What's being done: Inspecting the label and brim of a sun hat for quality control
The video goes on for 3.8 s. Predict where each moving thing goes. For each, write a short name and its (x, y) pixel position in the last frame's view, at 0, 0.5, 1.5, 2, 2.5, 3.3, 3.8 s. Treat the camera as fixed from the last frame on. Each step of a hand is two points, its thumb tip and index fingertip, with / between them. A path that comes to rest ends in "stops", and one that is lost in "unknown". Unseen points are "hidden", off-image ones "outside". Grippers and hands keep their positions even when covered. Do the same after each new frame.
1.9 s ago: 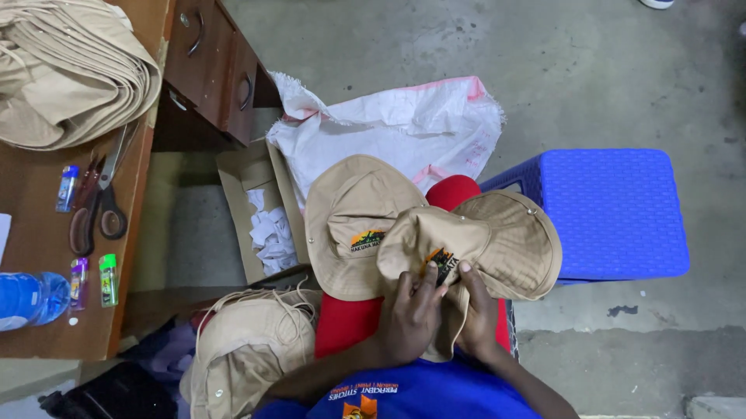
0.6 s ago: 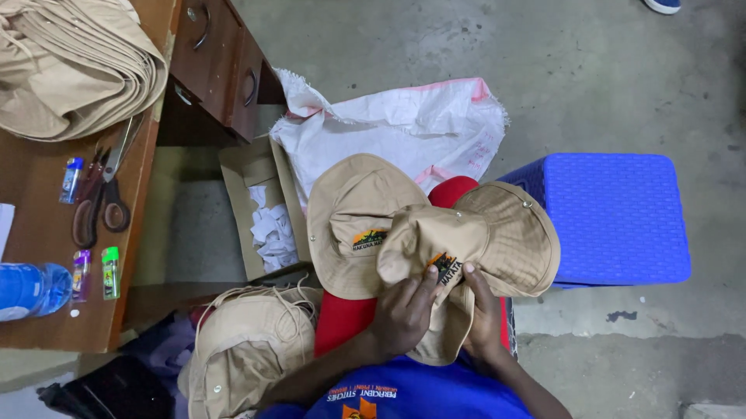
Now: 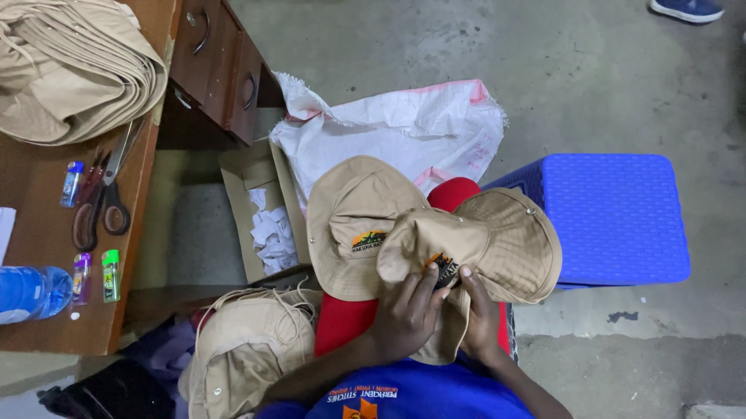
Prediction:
right hand: (450, 299)/(466, 272) (468, 288)/(461, 286) (451, 299)/(466, 272) (449, 298)/(467, 270) (448, 299)/(466, 270) (453, 293)/(457, 267) (450, 300)/(463, 275)

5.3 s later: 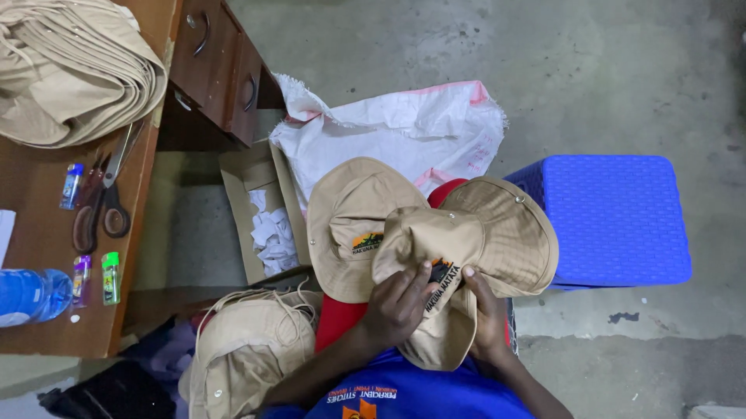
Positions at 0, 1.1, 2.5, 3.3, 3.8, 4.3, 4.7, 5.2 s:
small purple thread snips: (424, 286) (412, 281) (409, 268) (406, 262) (407, 260) (403, 275) (410, 278) (410, 287)
left hand: (436, 285)/(428, 265) (423, 281)/(415, 261) (423, 278)/(431, 259) (416, 265)/(429, 256) (417, 261)/(426, 253) (423, 284)/(425, 262) (430, 288)/(435, 267) (425, 300)/(431, 281)
right hand: (463, 279)/(453, 282) (461, 260)/(441, 253) (455, 262)/(434, 248) (451, 262)/(430, 249) (450, 262)/(427, 249) (457, 269)/(450, 258) (453, 264)/(450, 248) (468, 257)/(454, 253)

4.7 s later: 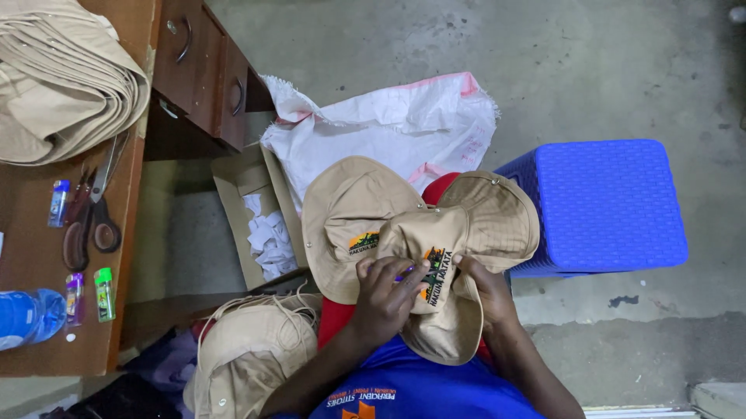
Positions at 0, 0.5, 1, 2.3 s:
small purple thread snips: (407, 275) (407, 283) (415, 284) (415, 291)
left hand: (427, 283)/(431, 262) (423, 295)/(428, 275) (431, 294)/(436, 273) (419, 297)/(411, 280)
right hand: (449, 257)/(445, 241) (464, 249)/(450, 246) (464, 278)/(461, 253) (473, 257)/(443, 247)

